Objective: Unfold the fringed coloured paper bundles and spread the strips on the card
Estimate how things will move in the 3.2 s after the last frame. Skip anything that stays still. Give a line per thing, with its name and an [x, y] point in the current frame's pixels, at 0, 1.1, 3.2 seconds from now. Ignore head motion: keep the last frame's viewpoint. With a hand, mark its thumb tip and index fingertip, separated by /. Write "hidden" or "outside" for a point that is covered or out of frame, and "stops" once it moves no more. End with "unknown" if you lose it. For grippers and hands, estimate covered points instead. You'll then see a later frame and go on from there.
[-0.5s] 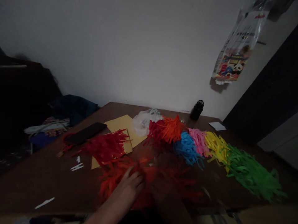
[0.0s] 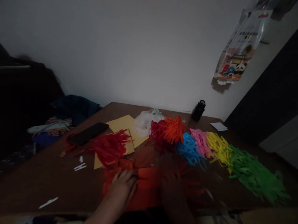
orange fringed paper sheet: [148, 184] [147, 179] [152, 179]
left hand: [135, 181]/[138, 182] [144, 182]/[144, 189] [141, 183]/[144, 186]
right hand: [161, 181]/[159, 183] [150, 185]/[151, 189] [166, 182]/[162, 180]

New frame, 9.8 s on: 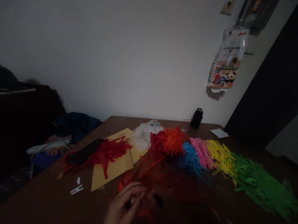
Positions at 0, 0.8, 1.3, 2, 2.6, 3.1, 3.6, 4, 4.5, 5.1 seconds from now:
orange fringed paper sheet: [146, 200] [150, 216] [150, 221] outside outside outside outside outside [136, 181] [126, 146]
orange fringed paper sheet: [161, 180] [161, 180] [161, 180] [161, 180] [161, 180] [161, 180] [161, 180] [161, 180] [161, 180] [155, 203]
left hand: [142, 195]/[145, 195] [148, 211]/[147, 215] [149, 218]/[149, 219] [148, 218]/outside [146, 222]/outside unknown
right hand: [145, 199]/[146, 189] [146, 219]/[148, 211] [151, 223]/[151, 213] [153, 221]/outside outside outside/[149, 217] stops

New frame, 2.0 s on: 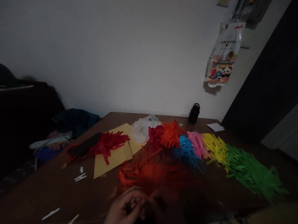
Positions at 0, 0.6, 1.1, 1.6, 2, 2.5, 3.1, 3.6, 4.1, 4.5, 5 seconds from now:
orange fringed paper sheet: [147, 204] [147, 205] [147, 207] [147, 206] [146, 206] [134, 168] [124, 138] stops
orange fringed paper sheet: [154, 176] [154, 176] [154, 176] [154, 176] [154, 176] [154, 176] [149, 182] [154, 176] [150, 177] [150, 178] [150, 181]
right hand: [149, 199]/[147, 207] [147, 203]/[147, 206] [145, 210]/[145, 197] stops

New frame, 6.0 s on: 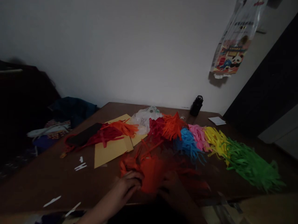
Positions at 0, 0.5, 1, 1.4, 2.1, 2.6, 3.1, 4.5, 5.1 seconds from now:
orange fringed paper sheet: [152, 174] [154, 174] [156, 175] [157, 175] [159, 175] [160, 175] [154, 174] [155, 175] [149, 172]
left hand: [139, 184]/[141, 192] [139, 185]/[142, 192] [147, 190]/[149, 194] [149, 189]/[150, 193] [147, 188]/[148, 194] [149, 187]/[148, 194] [149, 187]/[149, 193] [143, 170]/[144, 176] [144, 163]/[145, 165]
right hand: [159, 192]/[157, 193] [163, 190]/[161, 192] [165, 190]/[164, 192] [166, 188]/[165, 192] [176, 190]/[174, 189] [175, 187]/[174, 188] [156, 194]/[158, 195] [172, 173]/[168, 173] [158, 167]/[152, 168]

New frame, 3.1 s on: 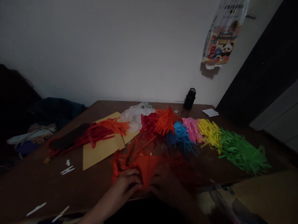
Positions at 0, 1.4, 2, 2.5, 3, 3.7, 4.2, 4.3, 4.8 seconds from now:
left hand: [141, 184]/[141, 190] [135, 167]/[136, 173] [136, 161]/[138, 162] [143, 166]/[146, 166] [140, 169]/[145, 164] [136, 173]/[141, 174] [136, 174]/[139, 177] [135, 172]/[137, 175] [134, 164]/[136, 166]
right hand: [149, 189]/[150, 191] [165, 167]/[162, 168] [151, 163]/[145, 164] [154, 166]/[150, 166] [146, 170]/[147, 162] [149, 176]/[148, 167] [155, 171]/[155, 174] [158, 168]/[156, 169] [155, 157]/[154, 152]

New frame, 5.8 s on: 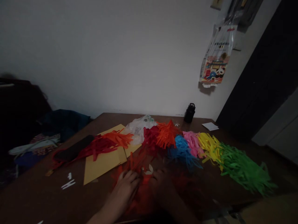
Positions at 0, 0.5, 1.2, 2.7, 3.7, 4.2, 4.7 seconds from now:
orange fringed paper sheet: [146, 186] [145, 186] [149, 186] [147, 184] [150, 182] [149, 176] [166, 140]
left hand: [137, 183]/[142, 185] [142, 187]/[141, 190] [139, 180]/[140, 180] [140, 180]/[140, 185] [141, 176]/[145, 179] [146, 178]/[149, 181] [145, 182]/[153, 169]
right hand: [149, 181]/[151, 184] [146, 181]/[149, 184] [160, 174]/[157, 172] [150, 179]/[152, 182] [155, 178]/[154, 178] [151, 170]/[148, 173] [187, 135]/[184, 136]

